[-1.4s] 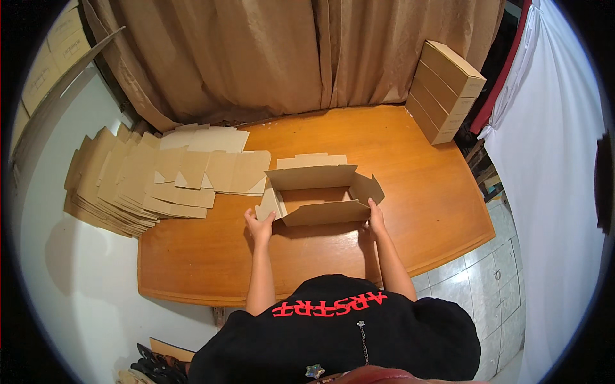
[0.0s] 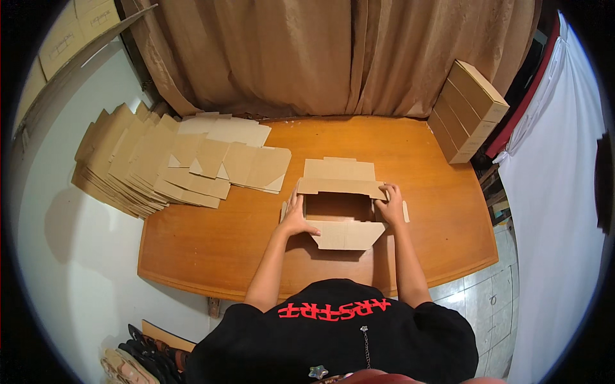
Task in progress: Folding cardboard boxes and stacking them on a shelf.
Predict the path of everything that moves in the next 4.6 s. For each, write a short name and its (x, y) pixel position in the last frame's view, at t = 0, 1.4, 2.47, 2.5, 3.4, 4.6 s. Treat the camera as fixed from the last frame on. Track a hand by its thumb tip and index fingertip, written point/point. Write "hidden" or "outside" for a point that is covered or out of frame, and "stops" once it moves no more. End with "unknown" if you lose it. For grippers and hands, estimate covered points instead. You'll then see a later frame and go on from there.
left hand: (318, 235)/(300, 188) (335, 227)/(323, 204) (315, 211)/(305, 196) (321, 214)/(312, 198) (322, 227)/(317, 208) (312, 217)/(298, 211)
right hand: (378, 200)/(382, 188) (365, 201)/(377, 183) (358, 203)/(372, 179) (358, 203)/(373, 180) (376, 186)/(380, 177) (368, 204)/(385, 189)

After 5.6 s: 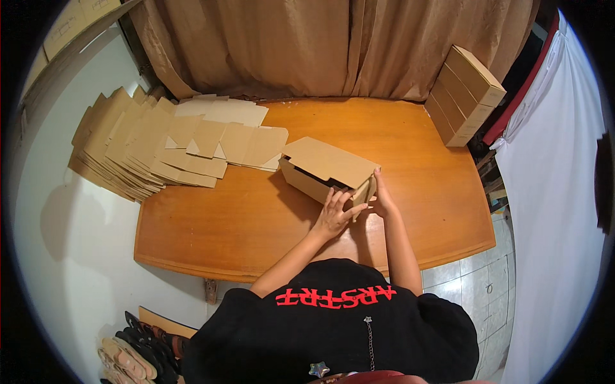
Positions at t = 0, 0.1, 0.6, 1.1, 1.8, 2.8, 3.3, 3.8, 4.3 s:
brown cardboard box: (329, 172) (325, 173) (331, 175) (346, 179) (356, 187) (427, 127) (429, 119) stops
left hand: (349, 216)/(362, 205) (351, 224)/(358, 211) (302, 179)/(281, 164) (327, 192)/(310, 170) (337, 192)/(301, 177) (426, 161)/(424, 144) (426, 149)/(422, 134) (415, 164)/(408, 151) (356, 192)/(348, 185)
right hand: (376, 170)/(371, 177) (373, 171)/(368, 179) (374, 187)/(387, 178) (365, 198)/(374, 183) (372, 230)/(388, 202) (420, 160)/(442, 146) (420, 148)/(442, 137) (420, 144)/(442, 132) (368, 192)/(381, 174)

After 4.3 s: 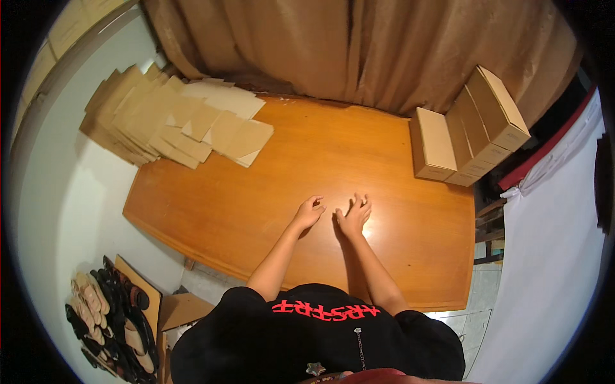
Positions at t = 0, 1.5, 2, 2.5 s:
flat cardboard box blank: (226, 128) (224, 128) (214, 127) (244, 164)
left hand: (325, 206)/(321, 197) (259, 167)/(252, 157) (233, 159)/(233, 157) (238, 209)/(237, 211)
right hand: (339, 210)/(358, 195) (284, 207)/(287, 195) (288, 208)/(292, 196) (291, 197)/(289, 193)

